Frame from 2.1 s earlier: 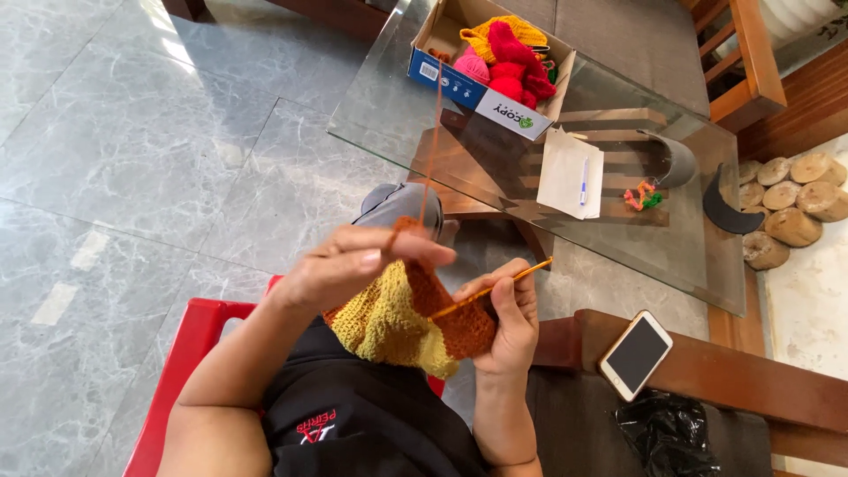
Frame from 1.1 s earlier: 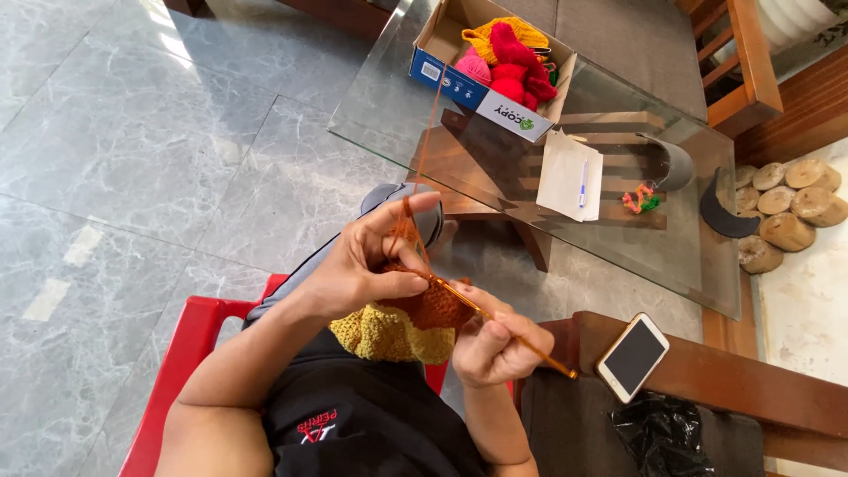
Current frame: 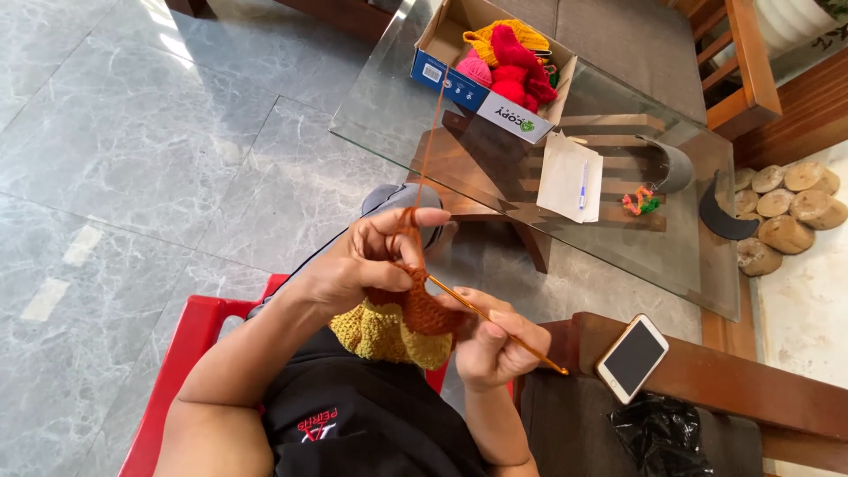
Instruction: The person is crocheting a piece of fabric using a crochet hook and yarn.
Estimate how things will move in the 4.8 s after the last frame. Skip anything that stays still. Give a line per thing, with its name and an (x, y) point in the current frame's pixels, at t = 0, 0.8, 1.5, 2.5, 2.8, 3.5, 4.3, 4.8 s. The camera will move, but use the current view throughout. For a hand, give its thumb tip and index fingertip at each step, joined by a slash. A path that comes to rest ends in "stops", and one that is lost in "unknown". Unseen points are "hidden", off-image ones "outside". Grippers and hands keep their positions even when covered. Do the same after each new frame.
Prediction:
orange crochet hook: (496, 323) (496, 289) (484, 291) (505, 290) (453, 296) (483, 288) (493, 287) (470, 295)
left hand: (412, 288)/(442, 214) (432, 288)/(442, 217) (438, 288)/(442, 216) (425, 277)/(434, 228) (433, 278)/(435, 216) (437, 285)/(441, 252) (425, 338)/(422, 184) (445, 298)/(415, 183)
right hand: (499, 332)/(492, 320) (502, 291)/(493, 287) (478, 288)/(480, 282) (519, 292)/(511, 292) (440, 293)/(446, 293) (484, 286)/(489, 290) (507, 287)/(503, 281) (460, 291)/(466, 293)

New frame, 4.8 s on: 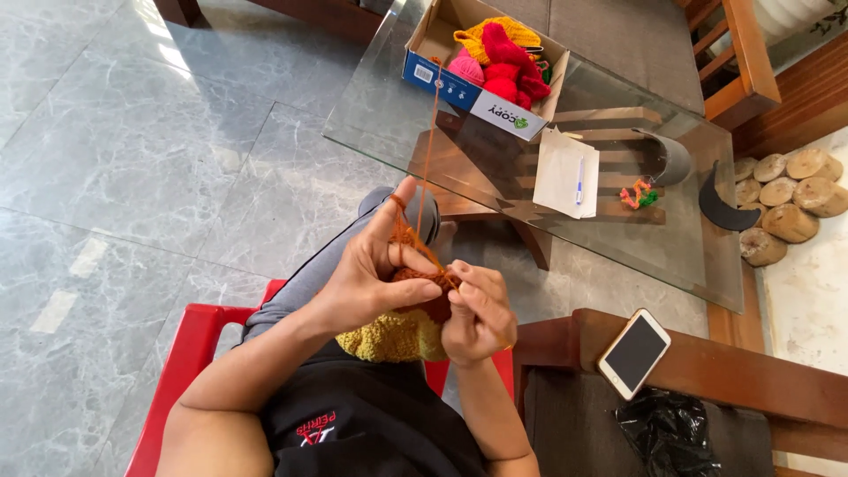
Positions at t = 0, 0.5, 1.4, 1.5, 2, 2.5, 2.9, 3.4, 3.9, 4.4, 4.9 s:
orange crochet hook: (464, 294) (498, 299) (500, 297) (491, 294) (490, 278) (488, 296) (488, 270) (490, 315) (462, 303) (466, 296) (447, 289)
rust yarn strand: (424, 186) (412, 181) (411, 189) (408, 189) (401, 181) (424, 181) (418, 186) (408, 184) (411, 178) (415, 182) (422, 177)
left hand: (438, 298)/(405, 184) (436, 291)/(426, 197) (419, 292)/(436, 228) (430, 287)/(435, 215) (428, 294)/(429, 201) (446, 303)/(430, 196) (428, 303)/(435, 206) (427, 277)/(420, 207) (418, 279)/(413, 195) (433, 282)/(426, 211) (438, 288)/(420, 197)
right hand: (453, 290)/(460, 292) (503, 304)/(510, 303) (513, 303)/(512, 300) (496, 298)/(499, 294) (498, 275)/(498, 277) (488, 297)/(491, 291) (508, 264)/(501, 264) (478, 298)/(469, 314) (461, 305)/(461, 304) (468, 292)/(467, 306) (440, 291)/(441, 297)

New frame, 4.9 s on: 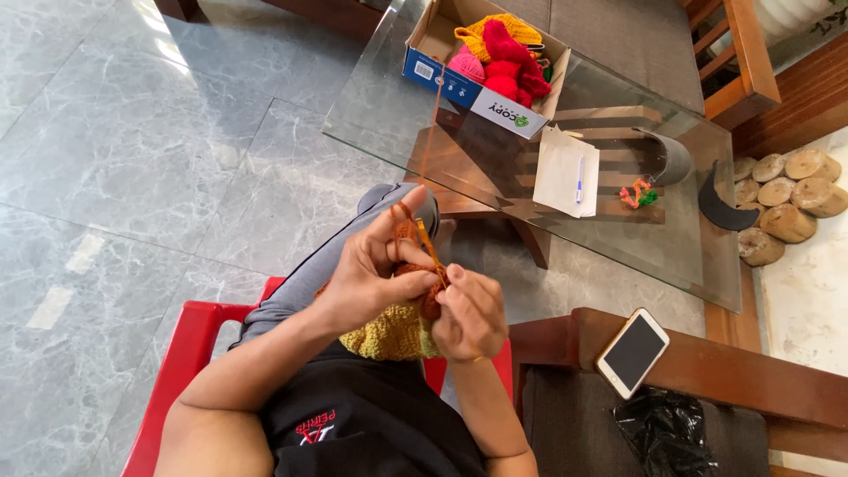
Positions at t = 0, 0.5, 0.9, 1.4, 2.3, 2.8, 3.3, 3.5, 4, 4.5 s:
orange crochet hook: (448, 288) (496, 296) (488, 275) (456, 290) (490, 312) (480, 288) (450, 292) (461, 293) (468, 294) (483, 308)
rust yarn strand: (423, 175) (402, 183) (414, 176) (422, 175) (409, 185) (420, 186) (418, 180) (416, 173) (403, 185) (414, 183)
left hand: (439, 286)/(421, 195) (421, 274)/(428, 218) (427, 299)/(431, 196) (440, 292)/(421, 191) (409, 280)/(422, 218) (438, 297)/(440, 226) (442, 285)/(430, 206) (429, 284)/(417, 193) (435, 279)/(433, 220) (419, 280)/(429, 217)
right hand: (440, 290)/(442, 296) (504, 300)/(511, 298) (503, 274)/(501, 276) (446, 295)/(446, 294) (495, 321)/(492, 310) (484, 291)/(484, 290) (441, 284)/(441, 291) (458, 290)/(454, 289) (467, 297)/(470, 295) (483, 313)/(485, 307)

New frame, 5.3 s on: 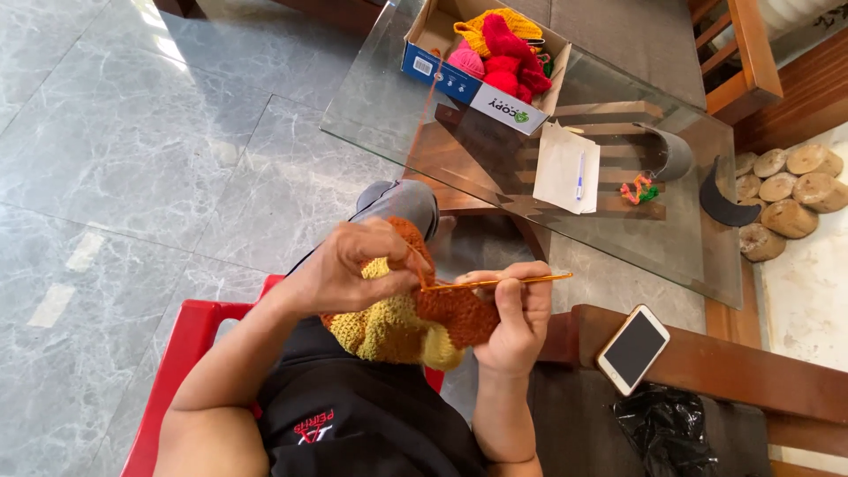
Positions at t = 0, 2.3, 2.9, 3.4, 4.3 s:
orange crochet hook: (496, 282) (496, 287) (497, 292) (520, 315) (519, 238)
yellow and rust crocheted fabric: (404, 309) (421, 319) (426, 312) (430, 311) (437, 308)
rust yarn strand: (401, 179) hidden (339, 187) (345, 186) (336, 184)
right hand: (510, 281)/(508, 282) (498, 280)/(500, 282) (511, 279)/(506, 281) (537, 305)/(528, 304) (522, 229)/(526, 230)

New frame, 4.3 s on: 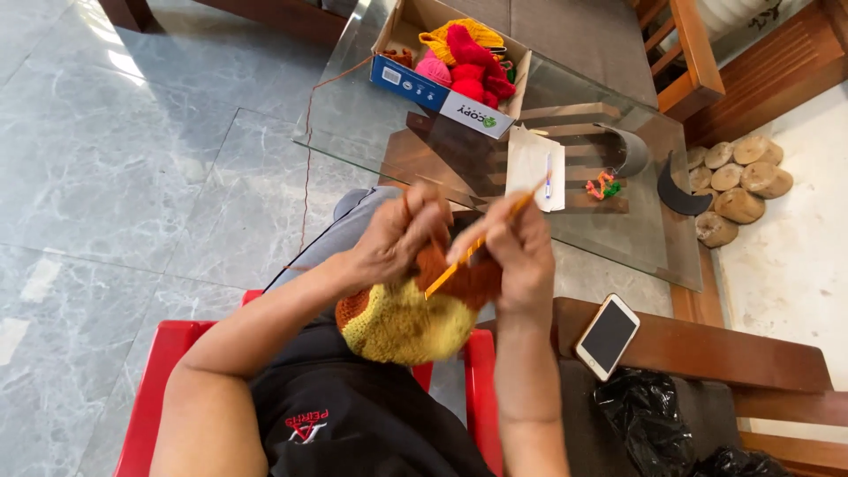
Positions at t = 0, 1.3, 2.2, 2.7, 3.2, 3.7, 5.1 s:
orange crochet hook: (488, 235) (458, 274) (431, 275) (454, 260) (454, 302) (451, 304) (473, 295)
yellow and rust crocheted fabric: (413, 307) (387, 289) (377, 307) stops
left hand: (441, 213)/(451, 227) (371, 256)/(357, 270) (410, 270)/(379, 184) (405, 292)/(402, 204) (394, 267)/(396, 209) (395, 277)/(392, 207) (396, 277)/(402, 231)
right hand: (489, 226)/(494, 227) (463, 260)/(464, 262) (419, 268)/(424, 276) (470, 257)/(464, 256) (446, 287)/(440, 286) (443, 303)/(444, 297) (477, 296)/(475, 294)

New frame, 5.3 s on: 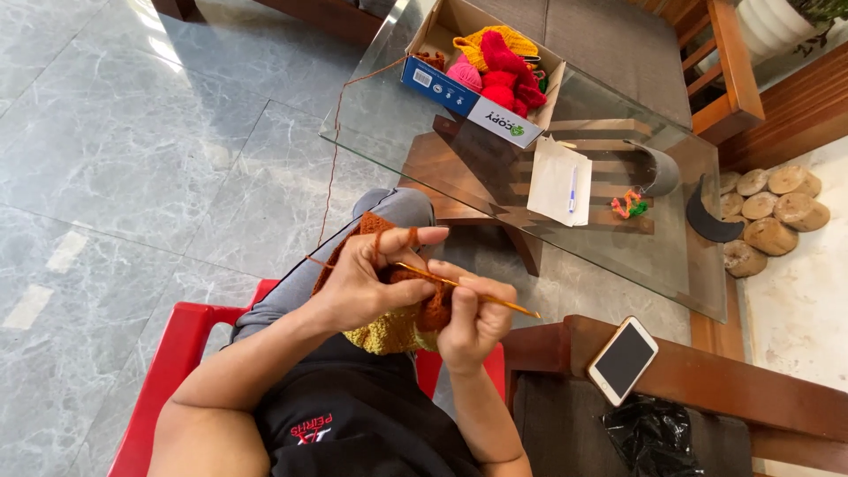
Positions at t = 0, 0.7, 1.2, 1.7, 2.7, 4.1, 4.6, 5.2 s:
orange crochet hook: (466, 289) (478, 295) (473, 294) (469, 309) (470, 286) (484, 275) (461, 306) (483, 311)
yellow and rust crocheted fabric: (390, 299) (399, 305) (392, 294) (391, 312) (393, 304) (401, 314) stops
left hand: (434, 286)/(444, 231) (393, 253)/(380, 266) (447, 285)/(422, 196) (415, 297)/(436, 216) (438, 293)/(445, 223) (417, 289)/(434, 251) (420, 263)/(417, 221) (413, 273)/(409, 245)
right hand: (471, 288)/(472, 287) (489, 285)/(484, 290) (472, 293)/(472, 296) (464, 308)/(465, 302) (472, 285)/(474, 284) (498, 269)/(494, 274) (447, 293)/(454, 299) (479, 307)/(488, 311)

